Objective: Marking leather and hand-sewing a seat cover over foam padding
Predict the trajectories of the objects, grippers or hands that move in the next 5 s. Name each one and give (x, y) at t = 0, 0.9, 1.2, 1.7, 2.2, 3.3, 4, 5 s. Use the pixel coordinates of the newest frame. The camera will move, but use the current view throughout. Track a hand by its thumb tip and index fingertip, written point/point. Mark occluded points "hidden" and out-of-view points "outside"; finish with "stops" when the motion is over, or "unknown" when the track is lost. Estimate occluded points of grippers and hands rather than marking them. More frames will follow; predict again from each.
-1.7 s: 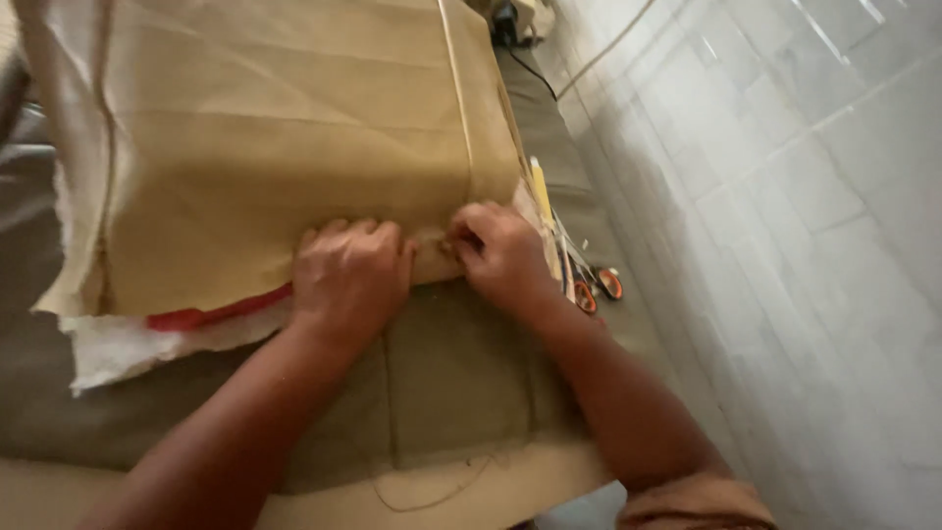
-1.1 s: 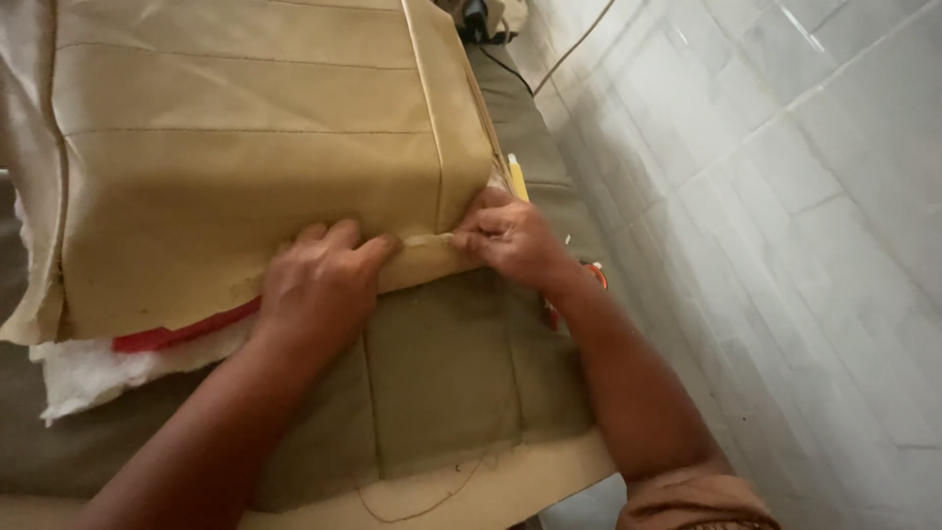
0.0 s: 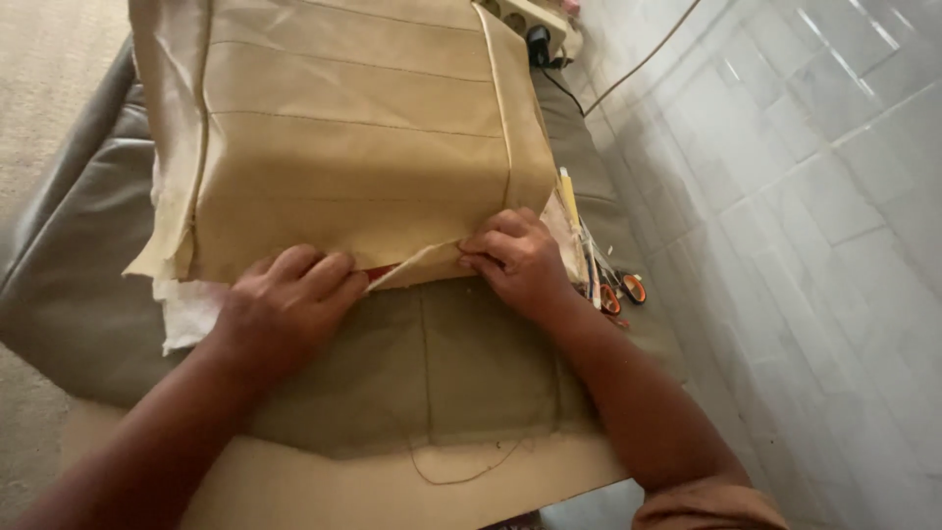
white batting sheet: (188, 312) (188, 312) (188, 312) (188, 312) (188, 312) (253, 325) (258, 326) (266, 312)
tan leather backing panel: (424, 266) (367, 265) (363, 271) (350, 272) (340, 268) (531, 291) hidden hidden
left hand: (348, 287)/(347, 288) (343, 249)/(331, 258) (343, 245)/(337, 221) (288, 275)/(281, 280) (305, 241)/(274, 255) (513, 267)/(524, 250) (518, 290)/(534, 266) (486, 292)/(477, 258)
right hand: (457, 257)/(464, 250) (369, 255)/(386, 256) (366, 238)/(380, 236) (371, 240)/(384, 240) (373, 270)/(386, 253) (532, 247)/(526, 226) (515, 242)/(510, 233) (536, 224)/(530, 209)

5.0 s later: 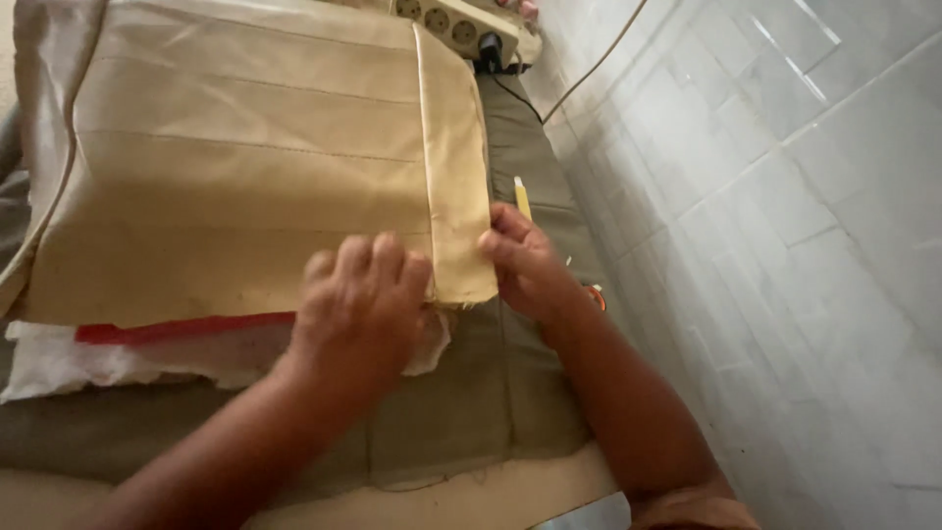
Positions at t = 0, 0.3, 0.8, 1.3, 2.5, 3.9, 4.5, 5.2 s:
tan leather seat cover: (250, 147) (246, 149) (254, 157) (253, 163) (254, 152) (267, 166) (261, 159) (271, 176)
white batting sheet: (162, 358) (166, 366) (158, 375) (143, 379) (67, 412) stops
tan leather backing panel: hidden (444, 313) (493, 312) (427, 310) (429, 300) (430, 305) (416, 304) (422, 307)
left hand: (424, 316)/(409, 281) (399, 268)/(420, 227) (445, 318)/(448, 280) (413, 274)/(418, 234) (418, 285)/(396, 295) (413, 275)/(398, 282) (408, 293)/(421, 272) (417, 277)/(404, 277)
right hand: (475, 241)/(471, 225) (447, 298)/(437, 266) (494, 297)/(486, 303) (424, 274)/(439, 258) (434, 289)/(447, 278) (431, 287)/(433, 278) (429, 295)/(436, 284) (421, 297)/(423, 273)

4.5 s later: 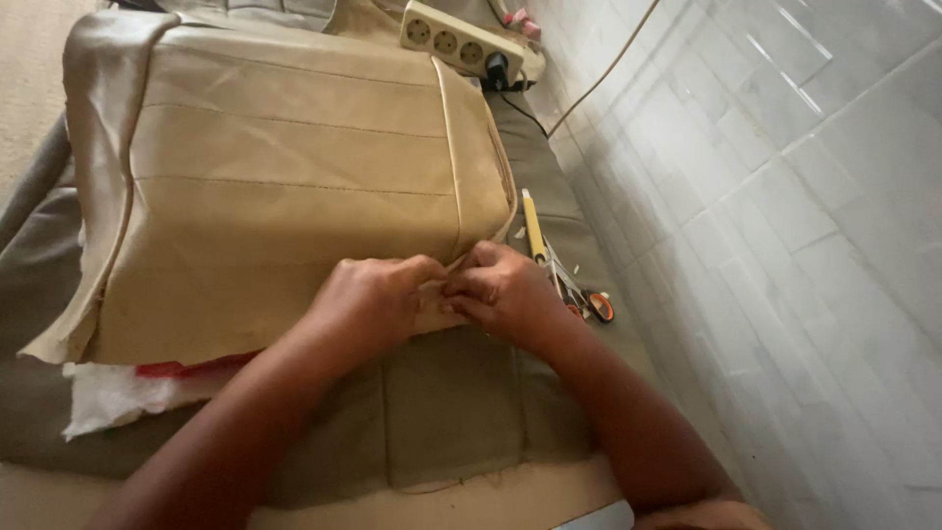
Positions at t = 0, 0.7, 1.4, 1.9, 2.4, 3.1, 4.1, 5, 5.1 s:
tan leather seat cover: (290, 177) (298, 192) (294, 189) (296, 194) (299, 195) (301, 194) (301, 188) (293, 193) (284, 192)
tan leather backing panel: (434, 312) (438, 314) (432, 312) (419, 330) (410, 318) (382, 327) (325, 334) (306, 351) (297, 355)
left hand: (426, 301)/(438, 281) (434, 286)/(422, 286) (394, 346)/(387, 331) (389, 338)/(386, 345) (387, 304)/(380, 309) (335, 327)/(324, 336) (278, 353)/(272, 354) (285, 323)/(261, 335) (267, 326)/(247, 337)
right hand: (446, 303)/(453, 293) (438, 305)/(440, 282) (444, 295)/(450, 293) (417, 328)/(427, 319) (412, 300)/(421, 288) (416, 297)/(428, 294) (351, 298)/(361, 293) (315, 316)/(332, 312) (313, 322)/(333, 315)

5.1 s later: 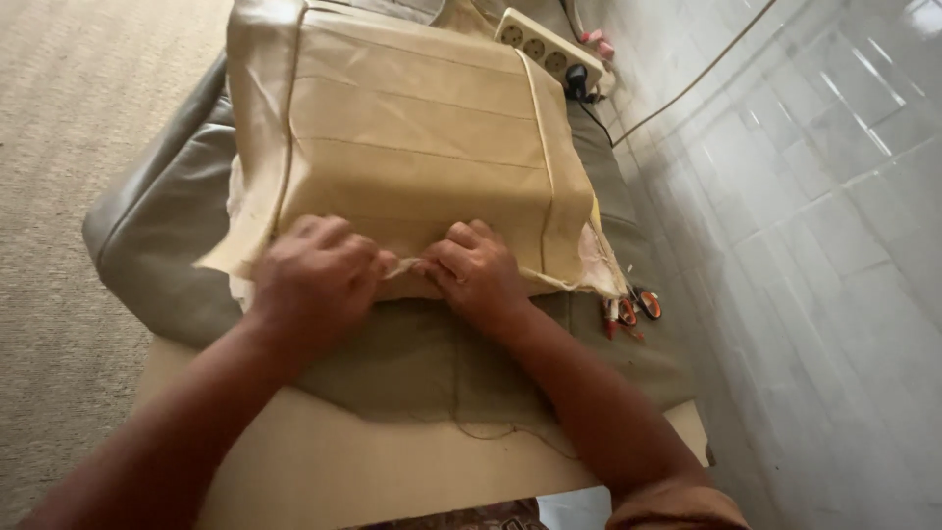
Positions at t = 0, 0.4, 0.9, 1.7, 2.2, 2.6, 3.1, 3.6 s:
tan leather seat cover: (412, 147) (414, 143) (412, 150) (401, 146) (350, 73) (192, 57) (199, 72) (199, 72)
square red foam block: hidden hidden hidden hidden (430, 143) (432, 113) (437, 103) (443, 106)
red foam slab: hidden (422, 288) (481, 285) (500, 240) (517, 201) stops
white batting sheet: (595, 262) (353, 311) (492, 318) (458, 241) stops
tan leather backing panel: (409, 284) (454, 307) (482, 345) (450, 288) stops
left hand: (384, 257)/(365, 264) (282, 145)/(253, 142) (338, 165)/(321, 180) (493, 319)/(489, 290) (294, 191)/(256, 161) (178, 169)/(165, 144) (383, 156)/(339, 89) (375, 235)/(386, 119)
right hand: (414, 264)/(429, 262) (559, 198)/(586, 190) (547, 183)/(562, 189) (571, 190)/(577, 176) (641, 105)/(622, 76) (478, 225)/(497, 154) (491, 193)/(501, 150) (519, 221)/(572, 141)

